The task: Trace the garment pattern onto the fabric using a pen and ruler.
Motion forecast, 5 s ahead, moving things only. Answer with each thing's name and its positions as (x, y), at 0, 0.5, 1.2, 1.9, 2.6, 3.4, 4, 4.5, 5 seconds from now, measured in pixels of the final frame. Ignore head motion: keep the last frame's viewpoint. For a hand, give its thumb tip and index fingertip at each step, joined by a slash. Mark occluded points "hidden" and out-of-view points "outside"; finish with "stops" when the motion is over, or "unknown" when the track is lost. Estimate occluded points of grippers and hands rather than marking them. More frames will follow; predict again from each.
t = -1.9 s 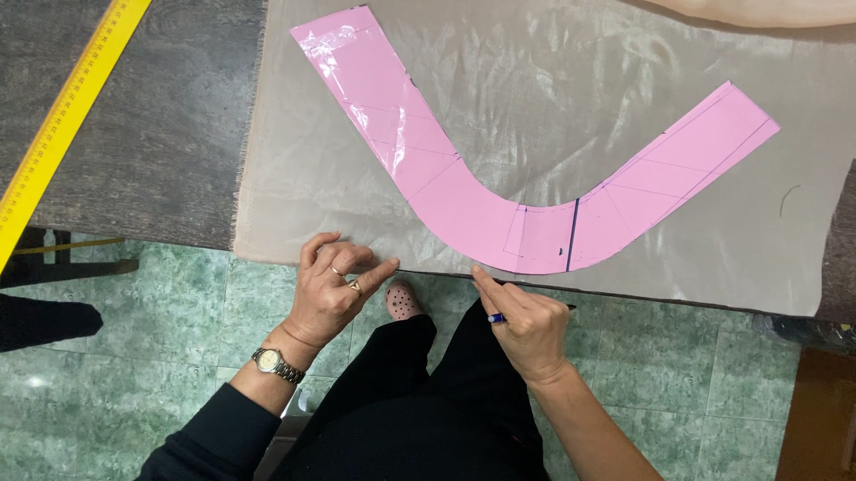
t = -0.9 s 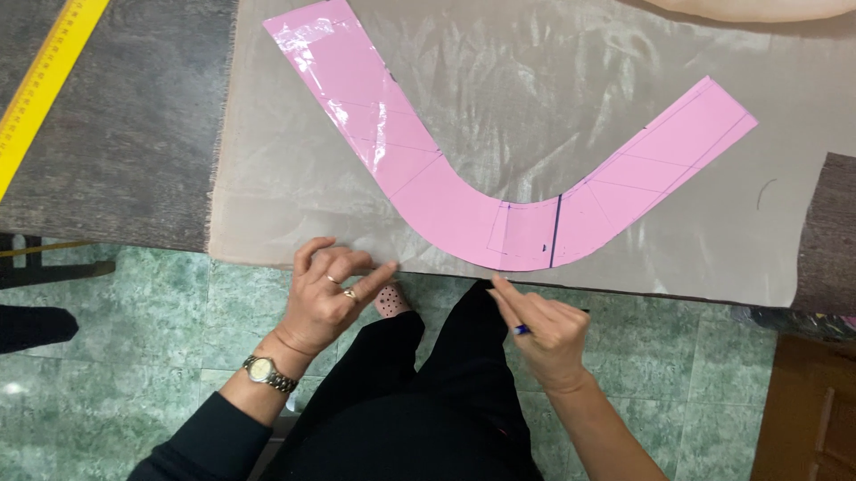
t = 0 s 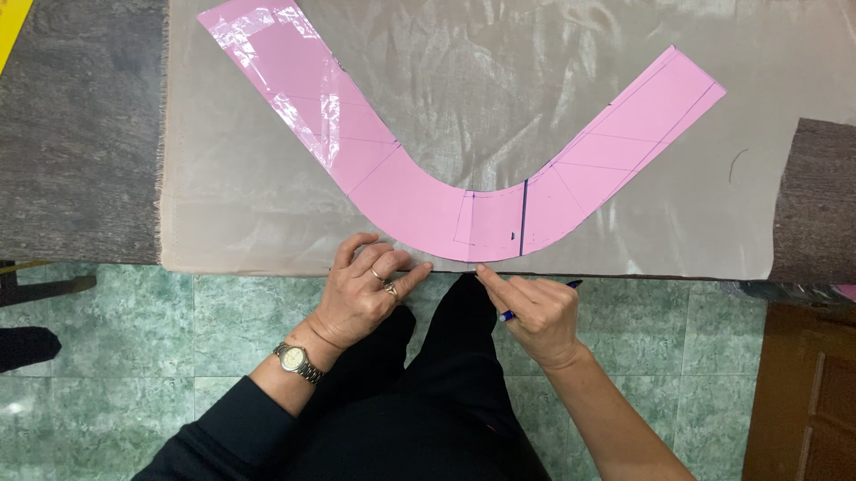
blue pen: (516, 311) (517, 312) (560, 314) (591, 322) (604, 318) (674, 322) (661, 320) (678, 323) (688, 320)
left hand: (413, 270)/(426, 266) (418, 269)/(428, 265) (445, 274)/(454, 270) (454, 278)/(465, 273) (511, 279)/(517, 273) (547, 282)/(558, 271) (554, 280)/(562, 274) (556, 280)/(568, 274) (588, 280)/(594, 275)
right hand: (495, 277)/(478, 267) (496, 278)/(479, 268) (538, 277)/(524, 268) (562, 287)/(554, 274) (585, 281)/(571, 270) (642, 287)/(638, 273) (635, 285)/(623, 275) (646, 287)/(641, 274) (663, 284)/(652, 274)

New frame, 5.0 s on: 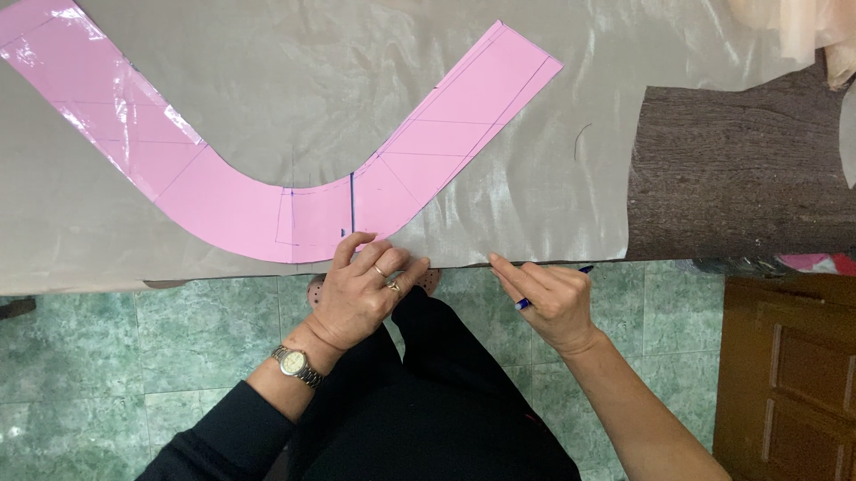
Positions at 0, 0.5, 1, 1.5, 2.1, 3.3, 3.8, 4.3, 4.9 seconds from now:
blue pen: (528, 302) (529, 303) (570, 301) (563, 300) (598, 298) (626, 299) (644, 296) (749, 281) (645, 163)
left hand: (417, 268)/(425, 262) (418, 270)/(423, 264) (443, 266)/(453, 260) (441, 264)/(452, 259) (477, 259)/(485, 255) (475, 259)/(483, 254) (477, 262)/(482, 256) (467, 280)/(472, 267) (226, 285)/(214, 269)
right hand: (507, 266)/(491, 257) (511, 267)/(492, 259) (545, 266)/(533, 254) (543, 265)/(528, 255) (574, 263)/(562, 250) (599, 263)/(588, 253) (618, 262)/(612, 251) (756, 235)/(707, 253) (754, 190)/(644, 150)

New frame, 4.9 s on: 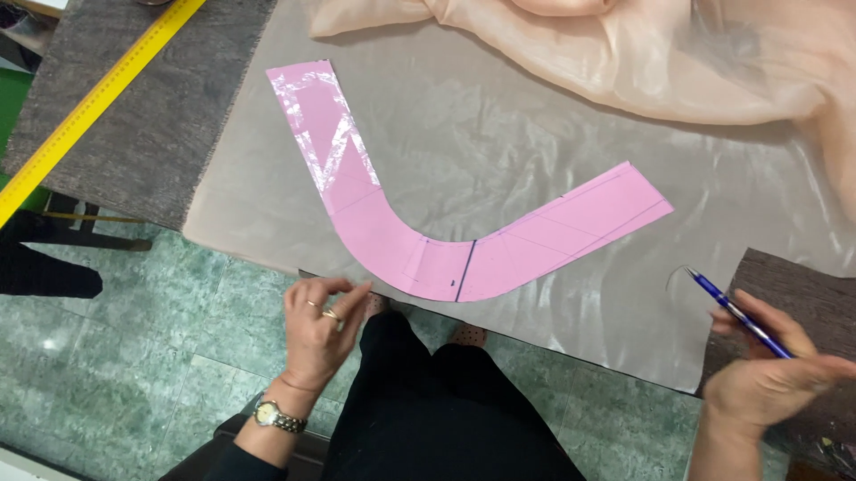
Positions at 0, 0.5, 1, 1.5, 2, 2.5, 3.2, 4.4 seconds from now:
blue pen: (740, 315) (575, 272) (585, 303) (559, 346) (544, 336) (560, 300) (441, 343) (429, 342)
left hand: (364, 294)/(368, 280) (275, 211)/(277, 191) (300, 184)/(304, 171) (330, 234)/(337, 228) (353, 263)/(372, 253) (332, 275)/(351, 266) (350, 294)/(387, 291) (369, 296)/(397, 290)
right hand: (841, 372)/(740, 303) (559, 267)/(557, 248) (611, 306)/(600, 271) (637, 326)/(568, 339) (611, 310)/(550, 330) (553, 297)/(564, 275) (441, 358)/(442, 338) (433, 362)/(422, 360)

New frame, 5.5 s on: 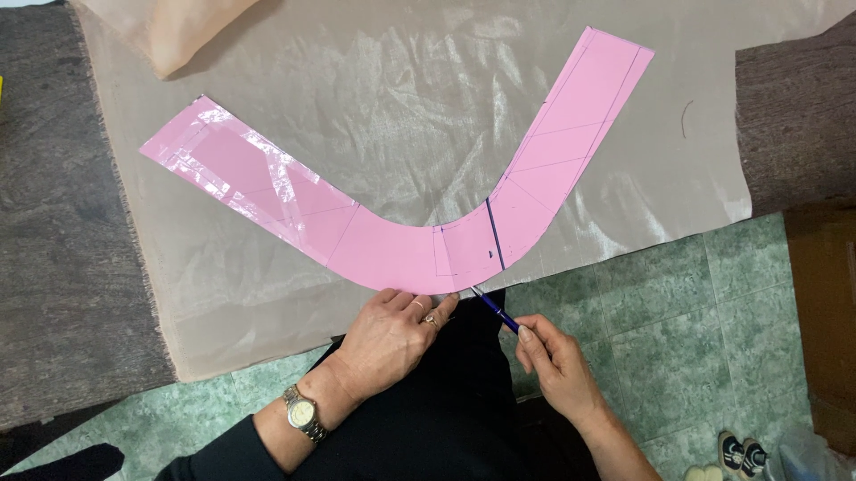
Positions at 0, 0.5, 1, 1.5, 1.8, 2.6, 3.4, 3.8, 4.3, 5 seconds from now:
blue pen: (504, 318) (514, 315) (526, 310) (552, 291) (563, 282) (591, 297) (547, 305) (550, 303) (537, 302) (480, 328)
left hand: (436, 319)/(454, 292) (435, 320)/(454, 293) (430, 319)/(453, 294) (428, 320)/(454, 293) (429, 321)/(455, 293) (430, 320)/(454, 292) (432, 321)/(452, 293) (432, 321)/(452, 293) (434, 317)/(454, 294) (187, 159)/(185, 155)
right hand: (522, 333)/(502, 332) (530, 328)/(509, 328) (541, 322)/(521, 323) (570, 305)/(547, 304) (581, 295)/(563, 298) (566, 281)/(560, 328) (495, 305)/(471, 292) (497, 302)/(473, 289) (517, 287)/(493, 292) (495, 296)/(459, 270)

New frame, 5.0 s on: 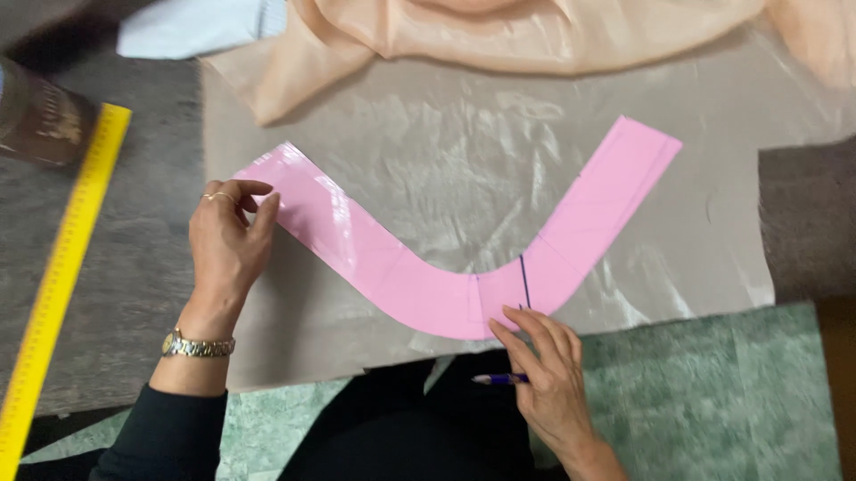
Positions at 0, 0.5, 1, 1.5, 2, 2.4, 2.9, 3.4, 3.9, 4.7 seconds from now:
blue pen: (507, 379) (530, 364) (519, 267) (505, 264) (494, 265) (494, 263) (495, 263) (494, 260) (537, 253) (571, 367)
left hand: (272, 197)/(270, 193) (207, 165)/(214, 175) (233, 173)/(226, 180) (234, 173)/(231, 181) (221, 171)/(226, 182) (221, 171)/(228, 186) (222, 172)/(226, 186) (240, 171)/(228, 188) (242, 171)/(226, 185) (247, 181)/(213, 181)
right hand: (523, 350)/(492, 322) (535, 342)/(514, 315) (537, 275)/(522, 260) (521, 266)/(509, 254) (508, 266)/(504, 260) (509, 264)/(504, 258) (511, 264)/(507, 259) (508, 263)/(505, 257) (534, 263)/(534, 250) (560, 321)/(550, 316)

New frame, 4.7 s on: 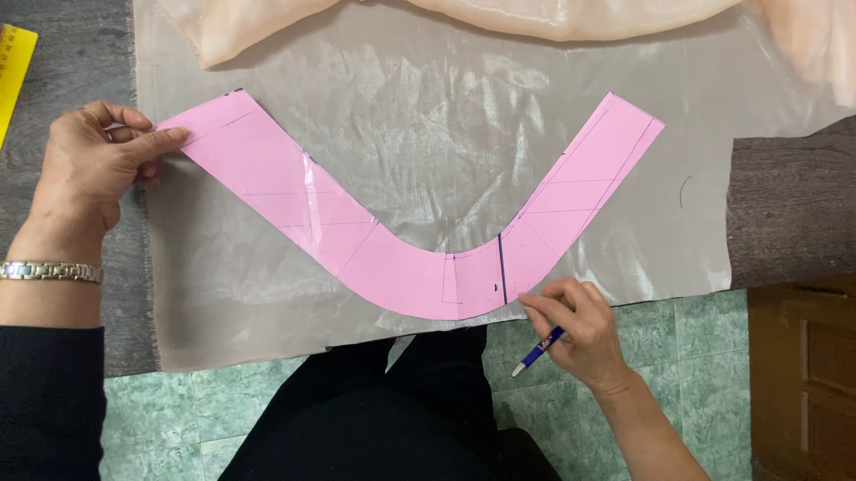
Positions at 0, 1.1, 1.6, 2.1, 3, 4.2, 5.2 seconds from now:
blue pen: (540, 349) (466, 344) (465, 343) (463, 343) (551, 293) (552, 295) (478, 336)
left hand: (186, 132)/(143, 129) (177, 126)/(138, 117) (228, 165)/(218, 177) (305, 236)/(289, 232) (293, 243)/(281, 236) stops
right hand: (531, 302)/(523, 297) (464, 299)/(450, 283) (463, 300)/(450, 284) (457, 304)/(442, 286) (533, 264)/(521, 260) (533, 273)/(519, 271) (470, 306)/(456, 295)

